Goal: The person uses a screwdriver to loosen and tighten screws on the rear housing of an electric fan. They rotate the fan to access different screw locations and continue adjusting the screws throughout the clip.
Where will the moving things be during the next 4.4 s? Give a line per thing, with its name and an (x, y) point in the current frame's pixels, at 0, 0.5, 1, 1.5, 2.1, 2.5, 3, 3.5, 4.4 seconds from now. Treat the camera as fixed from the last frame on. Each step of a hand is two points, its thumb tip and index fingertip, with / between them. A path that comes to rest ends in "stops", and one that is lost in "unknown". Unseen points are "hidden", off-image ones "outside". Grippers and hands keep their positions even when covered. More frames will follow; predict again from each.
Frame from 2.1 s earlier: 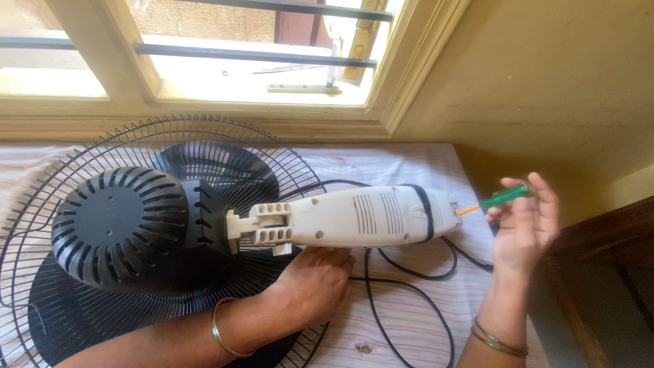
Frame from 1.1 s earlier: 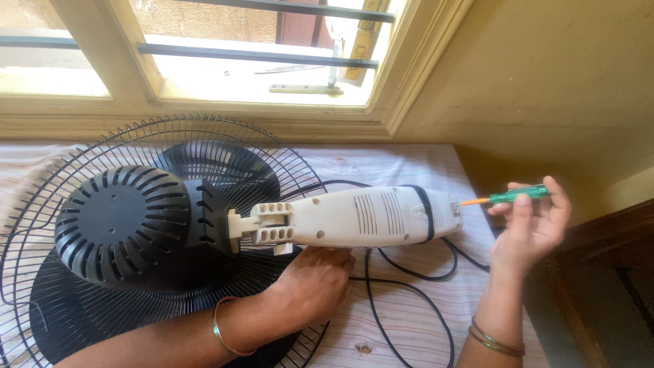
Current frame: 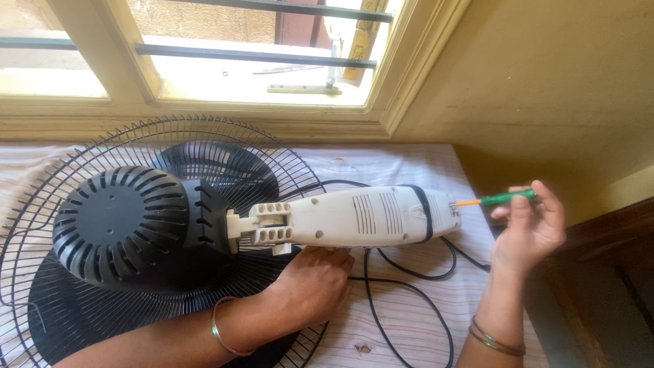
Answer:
green-handled screwdriver: (498, 198) (492, 195) (495, 195) (525, 197) (462, 215) (467, 220) (459, 221) (444, 222) (444, 226)
left hand: (344, 287)/(338, 265) (345, 287)/(341, 264) (345, 288)/(342, 266) (343, 287)/(340, 265) (346, 286)/(354, 250) (340, 289)/(368, 239) (340, 292)/(365, 241) (344, 288)/(350, 258) (343, 289)/(347, 261)
right hand: (519, 194)/(532, 186) (496, 189)/(522, 176) (504, 191)/(529, 180) (546, 199)/(571, 188) (492, 208)/(499, 191) (494, 220)/(502, 203) (485, 221)/(497, 200) (476, 222)/(473, 205) (462, 225)/(469, 210)

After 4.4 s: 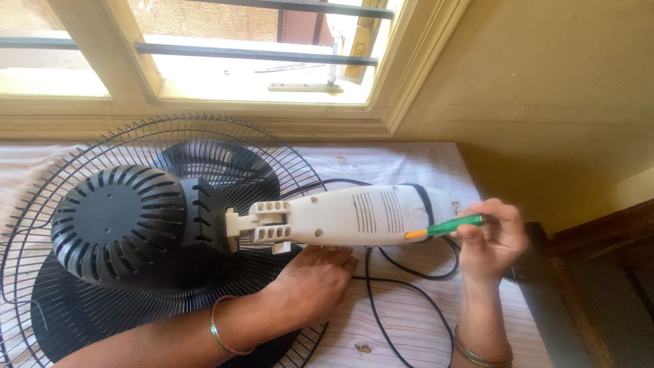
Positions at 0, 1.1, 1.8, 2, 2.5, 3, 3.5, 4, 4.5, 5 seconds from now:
green-handled screwdriver: (447, 226) (439, 228) (442, 227) (447, 228) (456, 192) (454, 193) (454, 190) (444, 190) (427, 182) (423, 179)
right hand: (465, 225)/(471, 210) (457, 225)/(456, 216) (440, 238)/(440, 224) (444, 238)/(447, 224) (458, 195)/(491, 169) (461, 198)/(489, 170) (456, 194)/(484, 171) (441, 193)/(473, 166) (430, 189)/(461, 157) (428, 185)/(450, 159)

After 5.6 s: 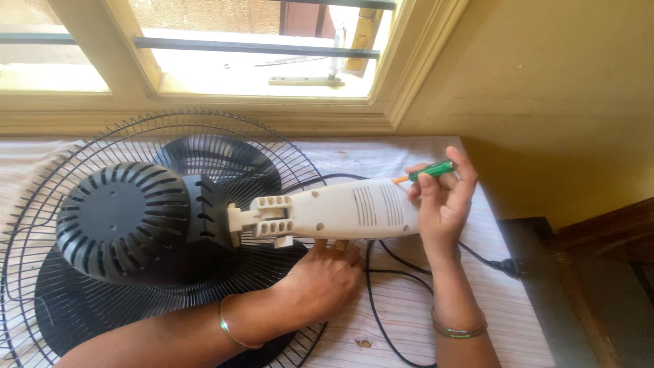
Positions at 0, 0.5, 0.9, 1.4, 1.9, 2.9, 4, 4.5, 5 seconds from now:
green-handled screwdriver: (426, 172) (427, 162) (422, 154) (422, 157) (441, 158) (370, 162) (330, 150) (333, 166) (350, 179)
left hand: (351, 286)/(349, 266) (352, 283)/(351, 264) (353, 286)/(370, 257) (358, 287)/(366, 268) (359, 289)/(364, 272) (359, 297)/(364, 283) (369, 304)/(381, 280) (354, 303)/(355, 280) (357, 305)/(370, 270)
right hand: (422, 176)/(448, 153) (425, 162)/(451, 138) (420, 154)/(446, 127) (426, 160)/(454, 140) (445, 156)/(466, 145) (379, 164)/(416, 137) (323, 153)/(344, 116) (327, 168)/(355, 139) (342, 178)/(379, 165)

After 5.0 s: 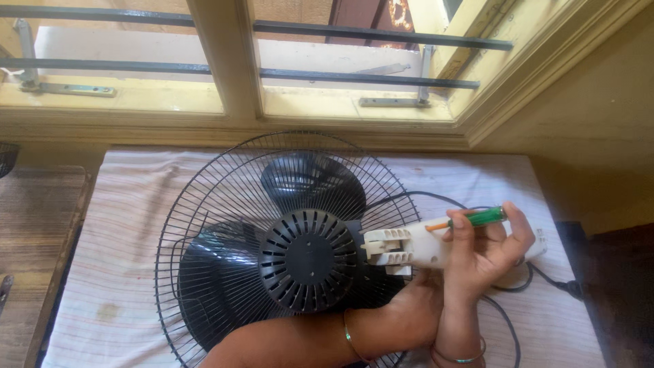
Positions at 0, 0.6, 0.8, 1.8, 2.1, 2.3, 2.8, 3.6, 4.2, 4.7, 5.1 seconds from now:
green-handled screwdriver: (468, 219) (465, 217) (464, 218) (471, 224) (467, 221) (473, 227) (467, 223) (473, 226) (498, 263) (471, 266) (474, 269)
left hand: (445, 320)/(456, 289) (442, 319)/(443, 289) (443, 322)/(449, 293) (443, 319)/(441, 296) (448, 323)/(447, 304) (445, 329)/(440, 314) (453, 328)/(450, 318) (455, 330)/(453, 322) (442, 331)/(439, 323) (447, 335)/(440, 326) (448, 330)/(445, 325)
right hand: (460, 217)/(501, 211) (464, 214)/(499, 204) (462, 215)/(498, 206) (477, 232)/(469, 206) (460, 221)/(458, 207) (467, 235)/(461, 206) (451, 224)/(451, 210) (457, 228)/(462, 219) (488, 261)/(491, 247) (451, 270)/(464, 248) (497, 289)/(539, 258)

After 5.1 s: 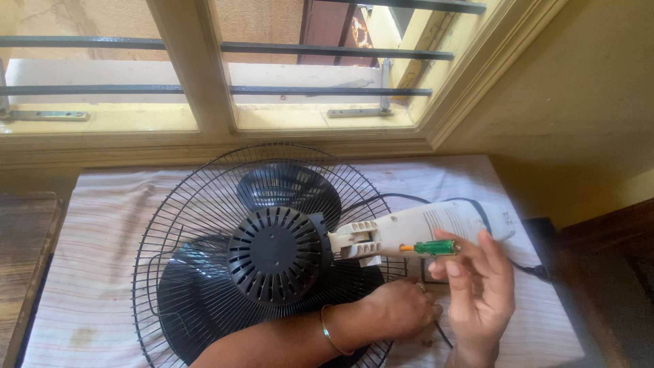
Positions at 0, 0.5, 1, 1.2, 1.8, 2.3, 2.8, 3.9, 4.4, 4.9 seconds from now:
green-handled screwdriver: (429, 247) (432, 252) (431, 248) (456, 251) (416, 220) (399, 215) (402, 212) (415, 242) (403, 246) (439, 252)
left hand: (423, 319)/(421, 315) (425, 321)/(424, 314) (422, 320)/(422, 314) (425, 321)/(425, 315) (423, 320)/(419, 315) (431, 319)/(428, 312) (430, 320)/(430, 312) (428, 320)/(431, 310) (429, 320)/(434, 308) (431, 321)/(438, 314)
right hand: (451, 263)/(481, 230) (442, 261)/(456, 232) (436, 254)/(455, 222) (463, 260)/(492, 238) (425, 224)/(445, 198) (407, 219)/(426, 190) (412, 216)/(428, 197) (425, 247)/(457, 234) (398, 255)/(435, 237) (442, 253)/(491, 254)

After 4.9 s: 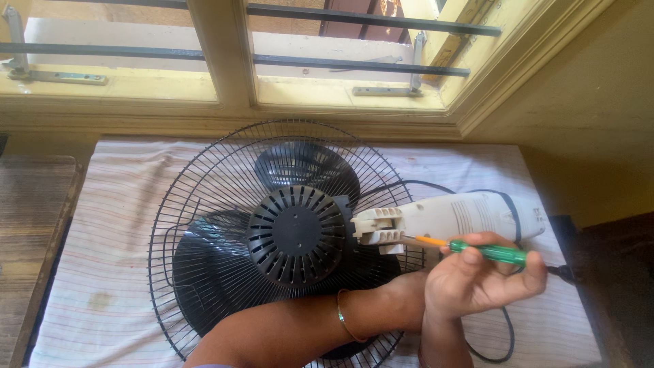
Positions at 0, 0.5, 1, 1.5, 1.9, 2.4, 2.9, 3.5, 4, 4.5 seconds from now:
green-handled screwdriver: (470, 248) (458, 254) (435, 245) (431, 243) (433, 244) (439, 250) (448, 246) (439, 242) (438, 243) (433, 239)
left hand: (446, 315)/(452, 308) (439, 312)/(446, 307) (446, 278)/(454, 263) (431, 265)/(443, 256) (435, 280)/(448, 271) (435, 309)/(444, 299) (439, 310)/(447, 301) (440, 318)/(446, 306) (437, 310)/(442, 296) (437, 301)/(448, 288)
right hand: (474, 250)/(529, 255) (453, 254)/(511, 261) (435, 258)/(480, 252) (431, 255)/(473, 242) (417, 245)/(470, 239) (432, 255)/(479, 258) (446, 248)/(495, 248) (438, 242)/(484, 244) (434, 248)/(477, 249) (418, 245)/(479, 230)

